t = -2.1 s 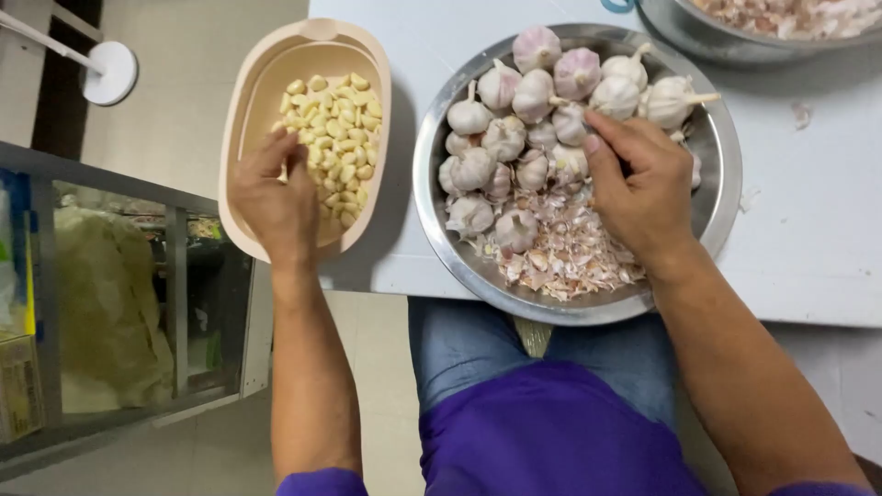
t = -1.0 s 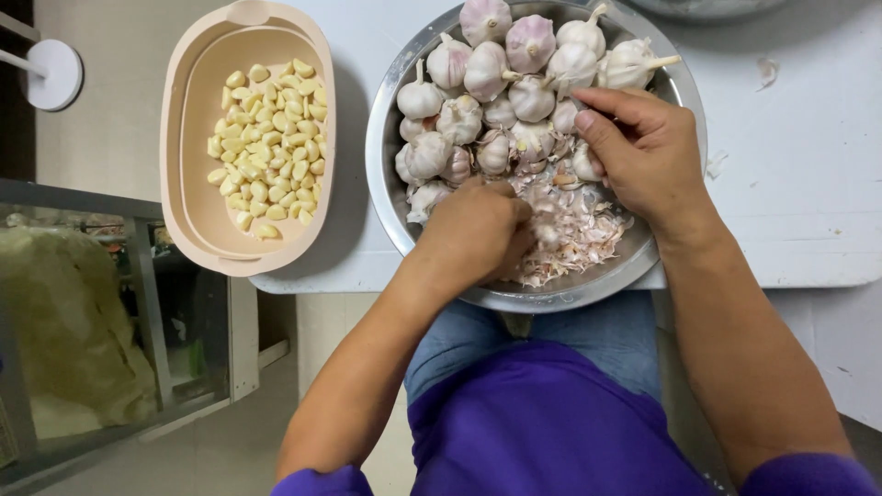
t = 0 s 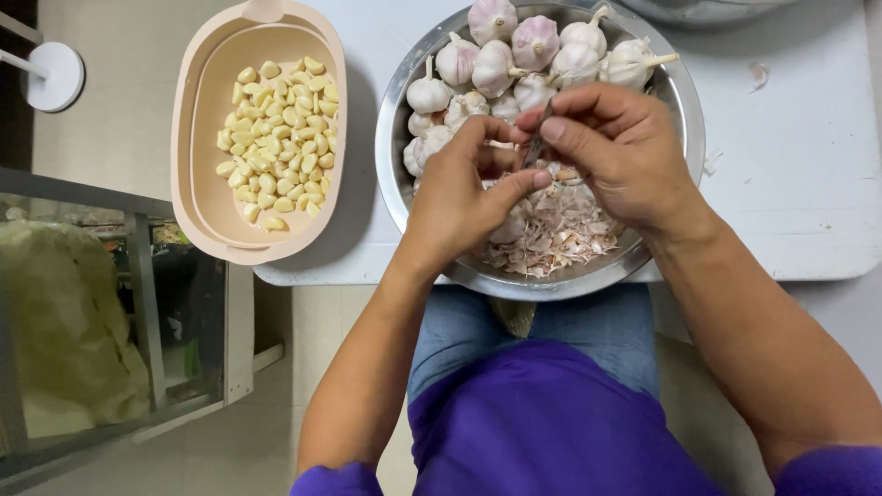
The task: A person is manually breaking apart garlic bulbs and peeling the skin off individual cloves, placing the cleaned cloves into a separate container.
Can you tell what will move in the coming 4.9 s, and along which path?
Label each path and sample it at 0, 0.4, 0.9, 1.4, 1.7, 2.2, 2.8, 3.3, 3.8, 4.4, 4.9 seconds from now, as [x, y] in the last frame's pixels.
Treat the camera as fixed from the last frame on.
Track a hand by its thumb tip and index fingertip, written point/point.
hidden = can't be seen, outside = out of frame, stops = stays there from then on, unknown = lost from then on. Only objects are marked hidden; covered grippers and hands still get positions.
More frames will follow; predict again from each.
small purple-handled knife: [537, 142] [518, 159] [497, 177] [481, 191] [482, 190] hidden hidden hidden [469, 180] [432, 183] [411, 179]
pinkish garlic bulb: [510, 225] [505, 221] [494, 213] [493, 213] [489, 208] [482, 196] [486, 200] [489, 203] [489, 192] [476, 178] [471, 171]
large handful of garlic skins: hidden [534, 237] [591, 194] [597, 186] [637, 122] outside hidden hidden hidden hidden hidden
handful of garlic skins: hidden hidden hidden hidden hidden hidden hidden [558, 194] [531, 213] [553, 193] [519, 221]
left hand: [548, 177]/[523, 142] [509, 210]/[498, 173] [482, 208]/[466, 211] [481, 204]/[475, 207] [481, 203]/[472, 210] [466, 195]/[480, 166] [488, 208]/[489, 167] [482, 201]/[484, 190] [484, 190]/[480, 179] [464, 177]/[459, 170] [458, 170]/[448, 163]
right hand: [547, 131]/[550, 110] [518, 273]/[508, 201] [608, 188]/[574, 175] [608, 189]/[580, 195] [620, 138]/[617, 136] outside [678, 79]/[670, 65] [564, 205]/[563, 205] [533, 218]/[522, 209] [550, 192]/[537, 192] [527, 222]/[513, 215]

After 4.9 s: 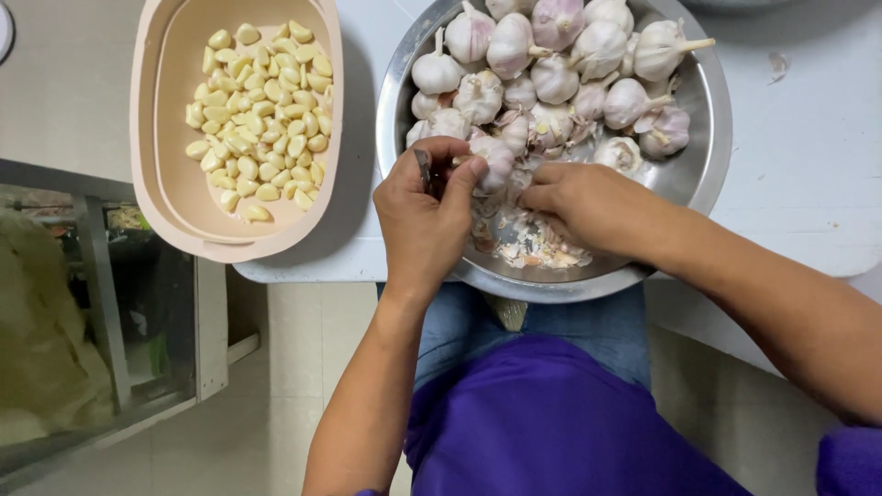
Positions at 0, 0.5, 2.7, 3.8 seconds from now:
small purple-handled knife: [423, 168] [411, 168] [471, 188] hidden
pinkish garlic bulb: [491, 161] [486, 157] [514, 179] [507, 198]
left hand: [476, 159]/[466, 152] [469, 154]/[459, 148] [507, 173]/[502, 163] [489, 199]/[511, 170]
right hand: [539, 215]/[523, 207] [485, 235]/[496, 214] [714, 47]/[707, 40] [553, 201]/[540, 190]

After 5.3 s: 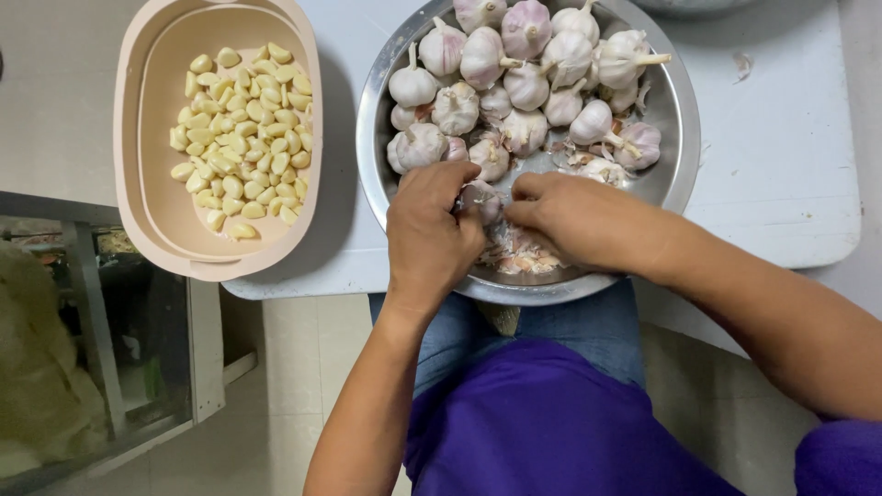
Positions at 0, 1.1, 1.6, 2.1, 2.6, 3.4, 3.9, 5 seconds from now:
small purple-handled knife: [459, 207] [422, 195] [454, 219] [460, 217] [458, 205] stops
small white garlic bulb: [602, 174] [602, 174] [602, 174] [602, 174] [602, 174] [562, 190] [531, 179] [531, 179]
handful of garlic skins: [521, 237] [544, 179] [517, 179] hidden hidden hidden hidden hidden
handful of garlic skins: hidden hidden hidden hidden hidden hidden [583, 217] [527, 244]
left hand: [461, 205]/[478, 172] [459, 175]/[463, 160] [518, 202]/[507, 189] [491, 203]/[505, 185] [491, 189]/[497, 169] [482, 182]/[490, 161] stops
right hand: [528, 237]/[515, 231] [529, 189]/[514, 190] [502, 181]/[497, 174] unknown

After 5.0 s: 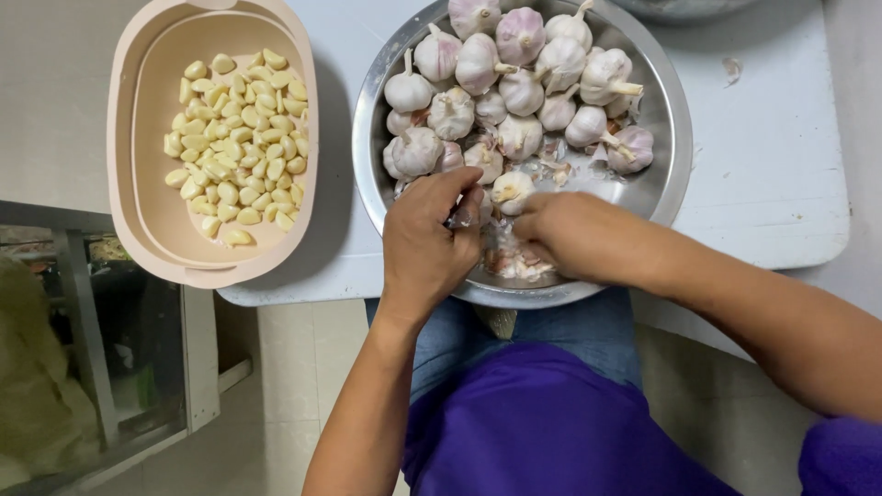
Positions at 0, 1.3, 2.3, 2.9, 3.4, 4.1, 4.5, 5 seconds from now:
small purple-handled knife: [456, 218] [388, 183] [646, 127] [639, 146] [528, 172] [517, 189] [521, 180] hidden
small white garlic bulb: [513, 192] [513, 192] [552, 227] [534, 235] stops
garlic clove: hidden hidden hidden hidden [519, 173] [499, 167] [504, 167] [513, 173]
left hand: [478, 188]/[483, 171] [399, 159]/[438, 150] [557, 211]/[542, 208] [549, 174]/[565, 154] [519, 182]/[516, 160] [503, 181]/[489, 160] [508, 178]/[495, 158] [523, 179]/[510, 170]
right hand: [531, 251]/[523, 246] [749, 17]/[742, 0] [653, 88]/[613, 79] [639, 105]/[604, 98] [532, 188]/[522, 146] [523, 190]/[508, 152] [526, 188]/[508, 152] [528, 195]/[513, 160]

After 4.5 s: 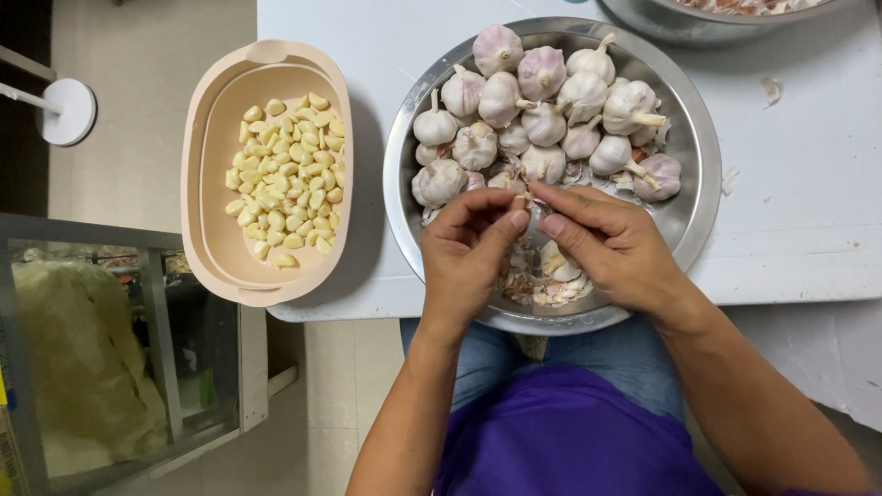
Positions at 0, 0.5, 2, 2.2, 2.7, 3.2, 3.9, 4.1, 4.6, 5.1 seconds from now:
left hand: [524, 213]/[511, 193] [537, 215]/[523, 207] [509, 214]/[508, 200] [502, 214]/[507, 197] [510, 217]/[508, 197] [515, 219]/[512, 206] [518, 221]/[509, 207] [518, 222]/[510, 206] [511, 226]/[501, 204] [508, 224]/[493, 197]
right hand: [540, 222]/[522, 189] [544, 228]/[529, 196] [529, 233]/[519, 190] [543, 218]/[532, 186] [546, 219]/[540, 175] [539, 230]/[524, 192] [535, 226]/[522, 194] [537, 225]/[525, 193] [541, 217]/[534, 184] [540, 227]/[529, 192]

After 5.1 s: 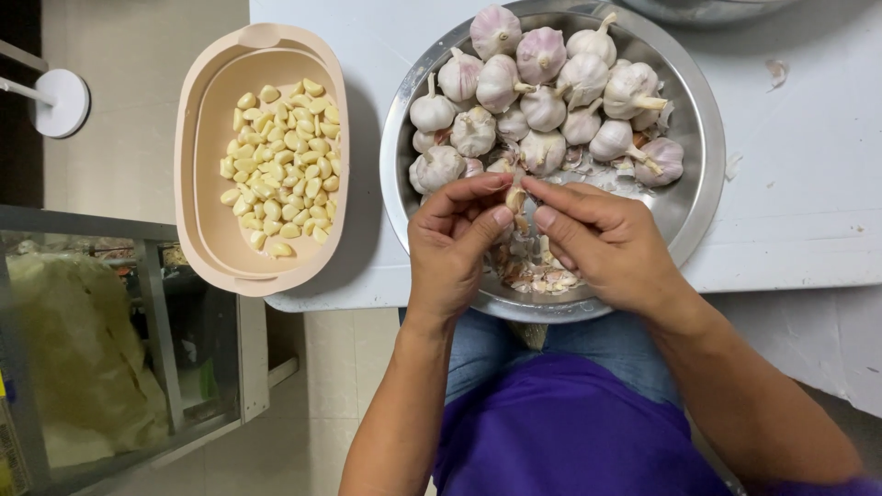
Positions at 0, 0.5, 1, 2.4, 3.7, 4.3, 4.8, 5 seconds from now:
left hand: [508, 210]/[493, 182] [513, 210]/[491, 178] [514, 210]/[490, 184] [511, 207]/[489, 191] [517, 208]/[500, 181] [521, 209]/[506, 188] [522, 208]/[508, 192] [525, 209]/[511, 193]
right hand: [541, 212]/[529, 176] [529, 215]/[514, 173] [529, 214]/[516, 179] [524, 221]/[513, 182] [536, 210]/[527, 180] stops

